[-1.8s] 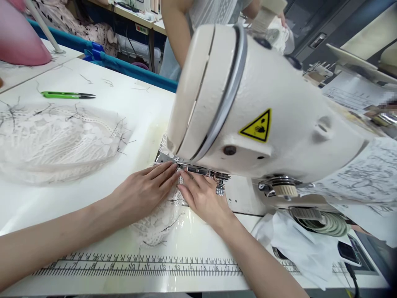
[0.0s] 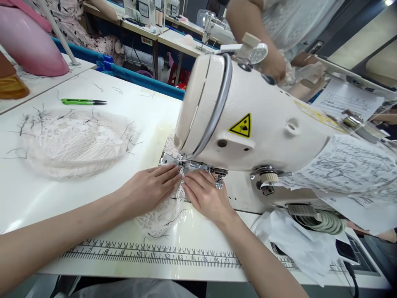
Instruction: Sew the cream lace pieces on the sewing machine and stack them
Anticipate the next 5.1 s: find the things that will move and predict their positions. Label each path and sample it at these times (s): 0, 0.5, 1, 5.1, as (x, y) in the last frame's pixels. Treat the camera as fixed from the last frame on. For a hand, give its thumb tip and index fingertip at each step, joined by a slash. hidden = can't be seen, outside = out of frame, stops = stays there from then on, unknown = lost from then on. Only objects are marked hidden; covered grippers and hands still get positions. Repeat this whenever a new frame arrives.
cream lace piece: (164, 204) (164, 203) (160, 191) (165, 193)
left hand: (174, 187)/(182, 177) (176, 189)/(182, 178) (160, 160)/(150, 173) (172, 181)/(168, 167)
right hand: (185, 183)/(183, 179) (186, 183)/(185, 180) (197, 170)/(196, 169) unknown

